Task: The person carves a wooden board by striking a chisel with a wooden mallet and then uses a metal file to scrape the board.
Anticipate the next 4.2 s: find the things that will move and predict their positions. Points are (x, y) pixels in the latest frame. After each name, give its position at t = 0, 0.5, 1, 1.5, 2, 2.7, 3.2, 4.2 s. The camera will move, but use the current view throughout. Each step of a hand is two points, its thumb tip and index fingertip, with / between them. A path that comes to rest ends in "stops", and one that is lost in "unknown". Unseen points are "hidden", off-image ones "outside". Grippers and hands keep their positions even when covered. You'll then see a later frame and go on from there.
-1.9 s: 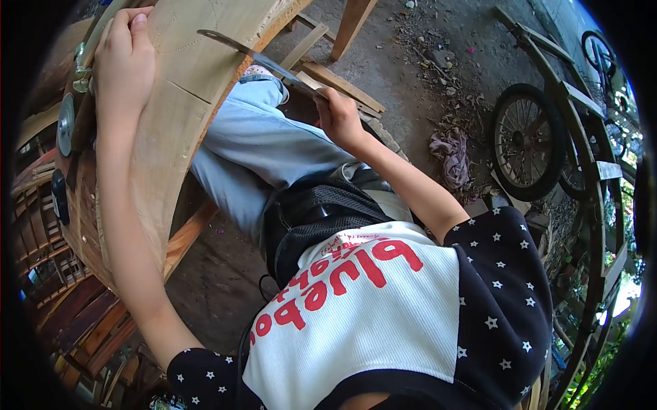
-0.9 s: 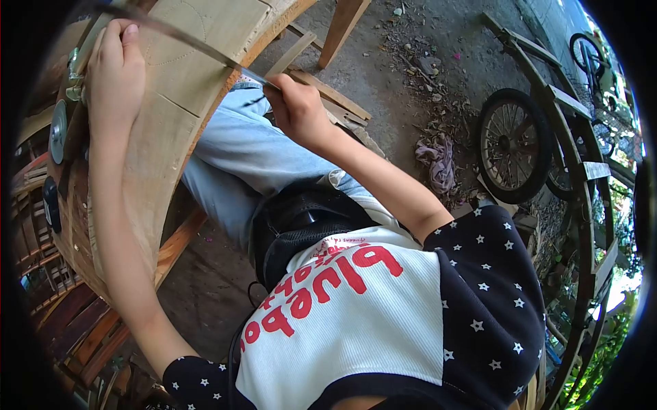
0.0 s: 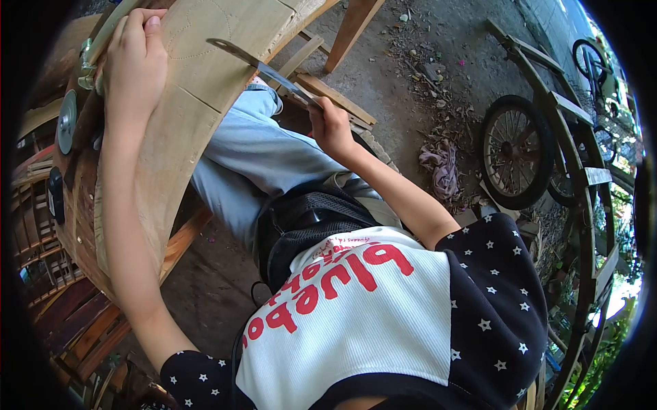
flat metal file: (267, 70) (236, 49) (241, 45) (264, 63) (254, 46) (276, 57) (258, 43) (285, 66)
left hand: (154, 13)/(160, 11) (156, 14)/(160, 12) (151, 16)/(155, 13) (151, 13)/(156, 10) (157, 12)/(160, 12) (150, 11)/(151, 17) (145, 17)/(150, 16) (144, 13)/(145, 17)
right hand: (304, 110)/(306, 104) (291, 94)/(291, 88) (273, 93)/(284, 79) (302, 105)/(302, 99) (280, 99)/(285, 91) (298, 107)/(298, 101) (269, 89)/(271, 79) (307, 109)/(307, 104)

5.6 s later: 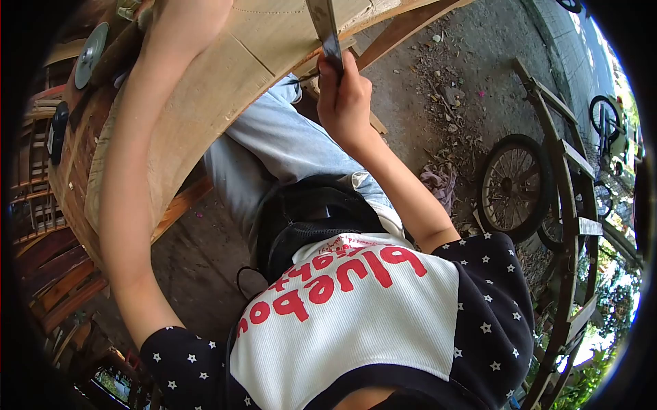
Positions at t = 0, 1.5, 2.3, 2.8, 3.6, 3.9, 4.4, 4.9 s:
flat metal file: (324, 25) (332, 40) (330, 38) (326, 25) (325, 23) (325, 26) (327, 30) (331, 38)
right hand: (317, 71)/(319, 62) (336, 92)/(333, 91) (335, 93)/(334, 92) (331, 81)/(331, 81) (327, 75)/(326, 72) (334, 84)/(333, 83) (332, 84)/(332, 84) (335, 99)/(338, 95)

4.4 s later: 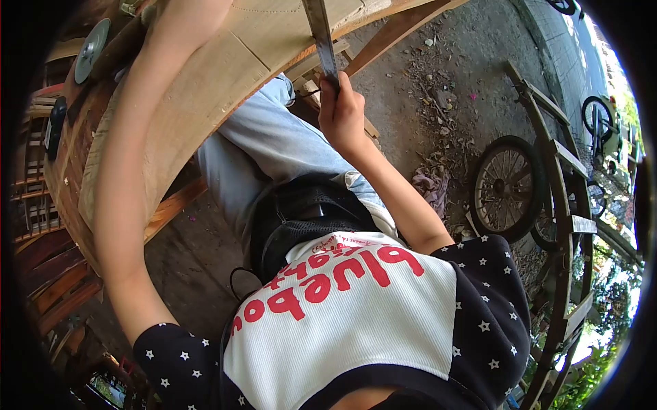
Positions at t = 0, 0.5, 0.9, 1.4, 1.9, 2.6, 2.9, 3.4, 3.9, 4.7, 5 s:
flat metal file: (320, 31) (324, 40) (327, 47) (332, 62) (330, 43) (329, 52) (322, 25) (327, 56) (331, 62) (323, 40) (320, 33)
right hand: (325, 84)/(325, 84) (328, 99)/(331, 95) (335, 102)/(334, 101) (340, 109)/(339, 108) (339, 94)/(337, 93) (338, 101)/(335, 99) (323, 86)/(321, 86) (335, 102)/(337, 98) (336, 107)/(336, 102) (326, 92)/(327, 92) (331, 83)/(329, 81)

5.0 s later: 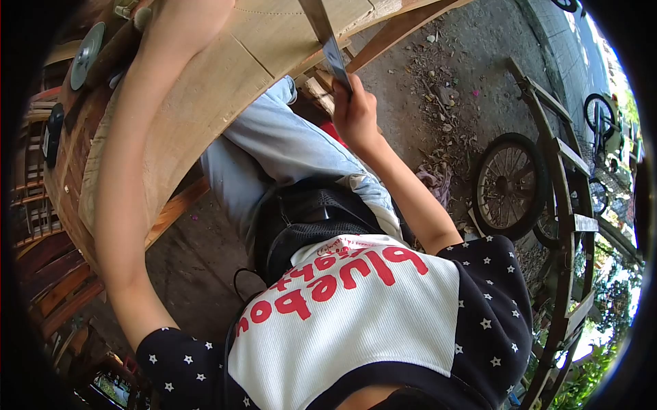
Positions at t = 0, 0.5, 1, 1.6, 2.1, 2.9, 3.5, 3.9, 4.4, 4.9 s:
flat metal file: (324, 33) (324, 23) (325, 29) (332, 47) (328, 28) (329, 43) (333, 24) (343, 33) (336, 45) (338, 50)
right hand: (337, 85)/(334, 82) (324, 72)/(323, 70) (328, 83)/(328, 80) (341, 98)/(337, 95) (334, 82)/(331, 79) (336, 97)/(334, 97) (327, 82)/(325, 78) (333, 86)/(329, 83) (333, 104)/(330, 105) (339, 109)/(335, 110)

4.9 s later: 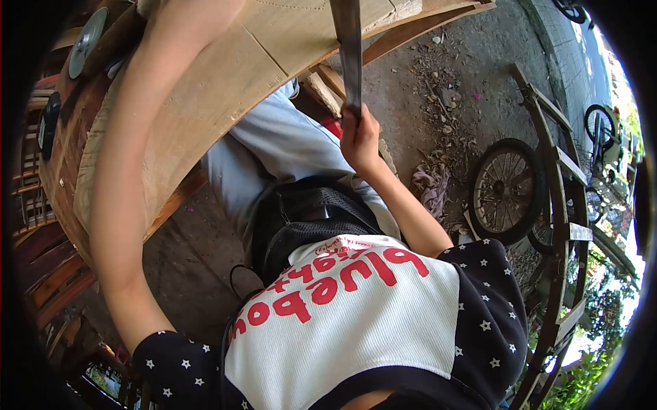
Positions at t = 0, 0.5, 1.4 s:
flat metal file: (350, 49) (352, 27) (342, 33)
right hand: (347, 110)/(343, 111) (335, 82)/(335, 76) (342, 91)/(340, 89)

